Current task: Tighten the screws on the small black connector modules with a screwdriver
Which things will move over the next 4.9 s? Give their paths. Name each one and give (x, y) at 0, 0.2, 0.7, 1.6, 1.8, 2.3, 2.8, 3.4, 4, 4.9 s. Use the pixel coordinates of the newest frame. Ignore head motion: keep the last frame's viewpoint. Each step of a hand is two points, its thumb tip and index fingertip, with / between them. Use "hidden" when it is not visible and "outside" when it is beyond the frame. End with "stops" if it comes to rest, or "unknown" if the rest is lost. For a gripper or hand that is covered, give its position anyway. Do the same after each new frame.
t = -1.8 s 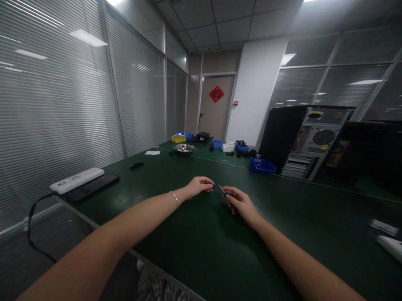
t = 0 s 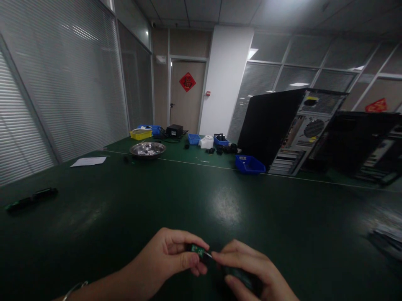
screwdriver with dark green handle: (231, 273) (230, 273) (234, 264) (230, 271) (232, 273) (231, 273) (232, 275) (236, 261) (237, 261) (234, 284)
small black connector module: (199, 251) (198, 252) (196, 248) (194, 252) (197, 253) (195, 252) (198, 254) (202, 263) (198, 298) (205, 286)
tiny green circuit board: (197, 250) (197, 251) (195, 249) (196, 252) (197, 252) (196, 252) (198, 253) (200, 257) (206, 271) (218, 293)
left hand: (205, 260)/(211, 251) (205, 263)/(212, 254) (201, 256)/(197, 233) (201, 258)/(212, 247) (200, 257)/(212, 253) (200, 257)/(211, 250) (202, 260)/(213, 254) (204, 263)/(214, 257) outside/(226, 292) outside/(214, 285)
right hand: (230, 279)/(212, 258) (229, 281)/(215, 260) (232, 273)/(215, 253) (231, 277)/(214, 258) (232, 280)/(214, 261) (229, 278)/(209, 259) (231, 280)/(211, 263) (234, 268)/(219, 248) (232, 265)/(218, 249) outside/(219, 289)

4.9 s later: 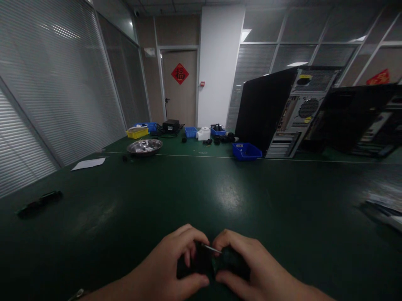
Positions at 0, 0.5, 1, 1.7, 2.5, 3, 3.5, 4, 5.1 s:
screwdriver with dark green handle: (229, 257) (231, 259) (231, 261) (238, 249) (229, 247) (228, 251) (227, 250) (227, 248) (227, 255)
small black connector module: (202, 261) (209, 263) (211, 262) (205, 232) (195, 233) (197, 240) (197, 233) (197, 233) (199, 240)
tiny green circuit board: (214, 265) (214, 261) (215, 261) (201, 236) (196, 238) (200, 246) (198, 238) (196, 236) hidden
left hand: (205, 290)/(210, 259) (217, 300)/(215, 256) (218, 293)/(216, 254) (204, 241)/(209, 221) (198, 241)/(206, 233) (203, 252)/(207, 242) (204, 244)/(206, 226) (204, 246)/(206, 229) (203, 243)/(204, 238)
right hand: (224, 276)/(215, 261) (223, 274)/(217, 263) (223, 270)/(218, 267) (227, 257)/(214, 232) (223, 253)/(206, 240) (226, 258)/(206, 243) (224, 256)/(205, 239) (224, 256)/(206, 240) (226, 263)/(208, 247)

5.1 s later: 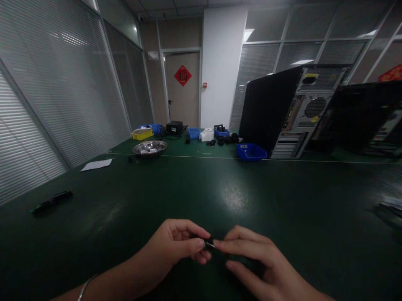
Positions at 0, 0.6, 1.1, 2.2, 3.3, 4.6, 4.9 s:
screwdriver with dark green handle: (232, 257) (231, 253) (232, 255) (233, 251) (233, 251) (235, 244) (236, 258)
small black connector module: (203, 241) (202, 238) (202, 238) (193, 225) (204, 237) (202, 280) (201, 273)
tiny green circuit board: hidden hidden hidden hidden (204, 238) (218, 282) (218, 282)
left hand: (208, 244)/(209, 239) (209, 243)/(209, 236) (208, 244)/(207, 231) (204, 236)/(203, 228) (207, 240)/(212, 231) (213, 270)/(213, 254) outside/(203, 265)
right hand: (231, 264)/(213, 248) (230, 259)/(210, 244) (231, 263)/(214, 246) (228, 256)/(211, 235) (228, 257)/(210, 237) (228, 246)/(214, 232) (236, 274)/(220, 262)

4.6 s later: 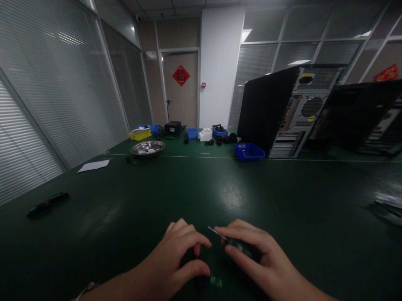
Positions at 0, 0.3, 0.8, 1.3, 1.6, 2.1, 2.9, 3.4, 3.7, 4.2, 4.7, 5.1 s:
screwdriver with dark green handle: (234, 243) (235, 257) (231, 286) (243, 241) (236, 259) (234, 260) (221, 253) (243, 233) (243, 231) (235, 235) (229, 250) (229, 251)
small black connector module: (200, 280) (199, 273) (196, 251) (211, 248) (216, 258) (214, 258) (206, 248) (147, 183) (134, 181) (198, 232) (199, 237) (198, 236)
tiny green circuit board: (216, 282) (216, 282) (220, 261) (223, 243) (220, 258) (218, 257) hidden hidden hidden (196, 234) stops
left hand: (211, 270)/(212, 254) outside/(202, 264) (196, 269)/(205, 246) (219, 272)/(214, 237) (227, 288)/(219, 250) (226, 289)/(217, 253) (218, 251)/(213, 238) (150, 183)/(154, 172) (135, 181)/(139, 172) (202, 244)/(205, 216) (202, 247)/(208, 232) (203, 247)/(209, 230)
right hand: (227, 245)/(213, 231) (235, 273)/(218, 261) (234, 291)/(206, 286) (229, 251)/(223, 228) (230, 267)/(217, 248) (229, 270)/(217, 254) (217, 268)/(207, 238) (237, 238)/(229, 216) (236, 236)/(229, 220) (233, 241)/(220, 224) (228, 258)/(211, 239) (227, 259)/(208, 241)

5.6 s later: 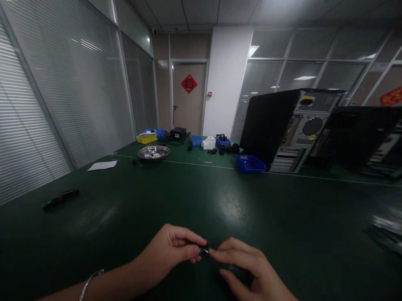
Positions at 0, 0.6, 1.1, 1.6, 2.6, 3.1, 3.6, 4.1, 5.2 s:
screwdriver with dark green handle: (229, 268) (227, 269) (228, 264) (227, 258) (226, 264) (227, 263) (229, 258) (231, 256) (221, 285)
small black connector module: (202, 249) (199, 246) (193, 233) (201, 241) (199, 247) (198, 238) (197, 229) (195, 261) (199, 250)
tiny green circuit board: hidden hidden hidden (198, 242) (197, 246) (196, 236) (197, 229) hidden hidden
left hand: (204, 254)/(207, 246) (204, 251)/(202, 238) (200, 237)/(196, 228) (203, 252)/(210, 236) (203, 253)/(207, 242) (201, 241)/(198, 230) (199, 242)/(200, 230) (203, 282)/(200, 261) (203, 266)/(208, 245)
right hand: (224, 271)/(205, 258) (225, 275)/(207, 257) (226, 272)/(210, 252) (225, 265)/(209, 247) (224, 270)/(207, 252) (224, 268)/(208, 250) (226, 263)/(211, 244) (226, 261)/(212, 242) (226, 293)/(213, 289)

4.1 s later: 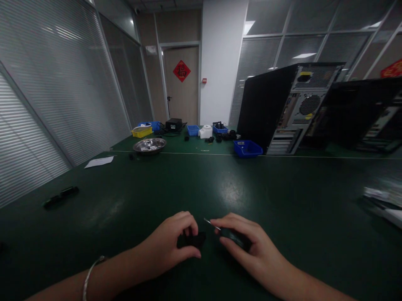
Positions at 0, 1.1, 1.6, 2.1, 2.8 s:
screwdriver with dark green handle: (227, 233) (219, 259) (225, 242) (222, 244) (227, 234)
small black connector module: (193, 241) (197, 231) (205, 239) (206, 240) (182, 195)
left hand: (202, 258)/(198, 240) (201, 245)/(206, 226) (209, 250)/(210, 238) (211, 253)/(208, 241) (181, 198)/(182, 190)
right hand: (222, 238)/(208, 222) (223, 265)/(211, 263) (221, 250)/(214, 246) (219, 251)/(211, 248) (221, 243)/(216, 236)

